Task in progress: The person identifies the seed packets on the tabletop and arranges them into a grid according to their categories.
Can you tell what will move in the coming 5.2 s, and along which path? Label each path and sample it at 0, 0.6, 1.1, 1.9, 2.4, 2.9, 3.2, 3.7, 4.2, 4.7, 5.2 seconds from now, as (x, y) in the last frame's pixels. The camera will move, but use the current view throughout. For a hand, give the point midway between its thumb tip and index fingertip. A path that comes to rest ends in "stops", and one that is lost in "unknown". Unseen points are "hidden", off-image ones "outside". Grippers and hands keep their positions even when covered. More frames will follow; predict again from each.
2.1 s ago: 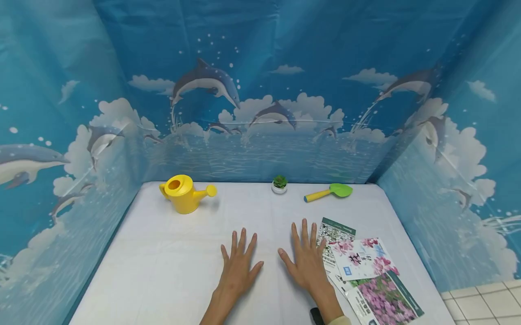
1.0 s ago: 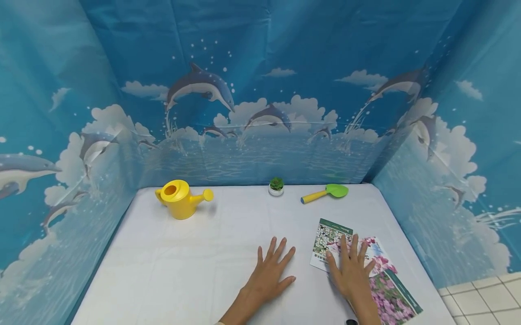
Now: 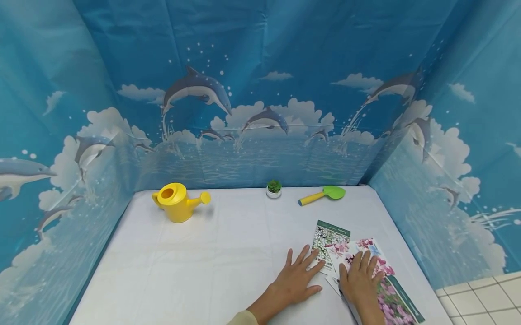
white-flower seed packet with dark green header: (326, 246) (325, 248) (320, 252) (309, 259) (302, 261) (292, 263) (285, 267) (277, 270) (265, 276) (249, 281) (238, 285)
left hand: (331, 274) (330, 277) (322, 280) (314, 277) (310, 277) (303, 272) (297, 275) (292, 274) (282, 280) (267, 284) (257, 288)

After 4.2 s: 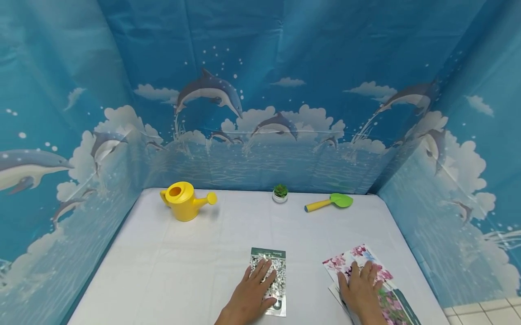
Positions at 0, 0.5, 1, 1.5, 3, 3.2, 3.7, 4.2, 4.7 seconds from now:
white-flower seed packet with dark green header: (268, 280) (251, 284) (240, 287) stops
white seed packet with pink blossoms: (357, 268) (357, 268) (357, 268) (345, 263) (334, 264) (330, 264) (323, 262) (317, 263) (310, 264)
left hand: (284, 285) (269, 289) (259, 292) stops
right hand: (356, 269) (354, 267) (350, 267) (349, 268) (334, 265) (330, 264) (325, 264) (319, 265) (311, 268)

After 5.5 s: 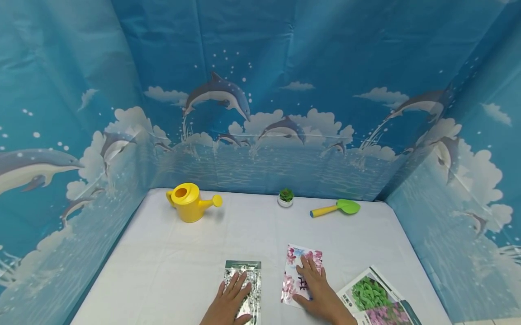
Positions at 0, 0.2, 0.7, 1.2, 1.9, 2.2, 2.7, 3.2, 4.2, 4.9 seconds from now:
white seed packet with pink blossoms: (302, 275) (299, 278) (294, 281) (291, 285) (288, 289) stops
left hand: (261, 298) (261, 297) (262, 297) (262, 297) (262, 298) (262, 299) (262, 300) (263, 300) (288, 293) (347, 308)
right hand: (302, 281) (298, 283) (295, 287) (290, 292) (287, 295) (287, 297) (286, 298) (286, 299) (318, 279) (364, 287)

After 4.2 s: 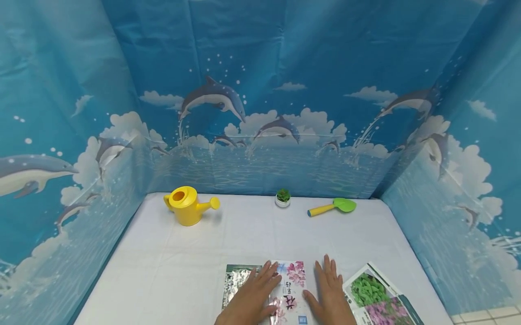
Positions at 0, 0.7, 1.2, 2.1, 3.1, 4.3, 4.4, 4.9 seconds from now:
leafy greens seed packet: (368, 292) (368, 292) (368, 292) (367, 292) (360, 284) (331, 250) (329, 249) (323, 245)
left hand: (288, 292) (347, 305) (362, 309) (361, 313) (352, 296) (333, 266) (332, 265) (327, 261)
right hand: (317, 277) (363, 284) (383, 290) (391, 302) (387, 299) unknown

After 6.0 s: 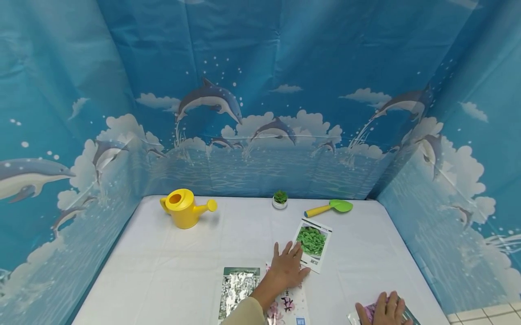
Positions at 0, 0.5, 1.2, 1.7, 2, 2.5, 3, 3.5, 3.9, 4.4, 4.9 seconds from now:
leafy greens seed packet: (311, 244) (306, 242) (298, 238) (293, 237) (291, 237) (286, 236) (279, 235) (273, 234) (267, 233) (259, 233) (252, 234)
left hand: (314, 258) (309, 256) (302, 254) (298, 253) (295, 252) (291, 251) unknown

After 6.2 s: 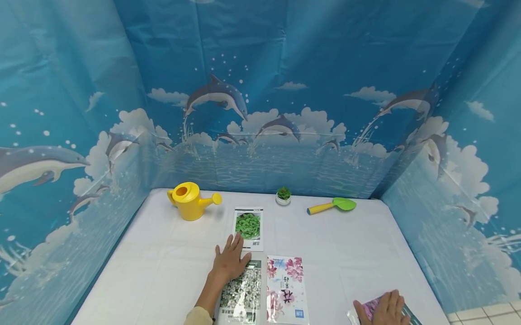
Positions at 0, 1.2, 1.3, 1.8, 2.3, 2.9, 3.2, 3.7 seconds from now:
purple-flower seed packet with dark green header: (383, 314) (379, 301) (378, 299) (368, 287) (357, 275) (343, 264) (337, 261) (330, 255)
right hand: (380, 296) (370, 283) (369, 281) (360, 269) (348, 259) (333, 252) (327, 249) (320, 245)

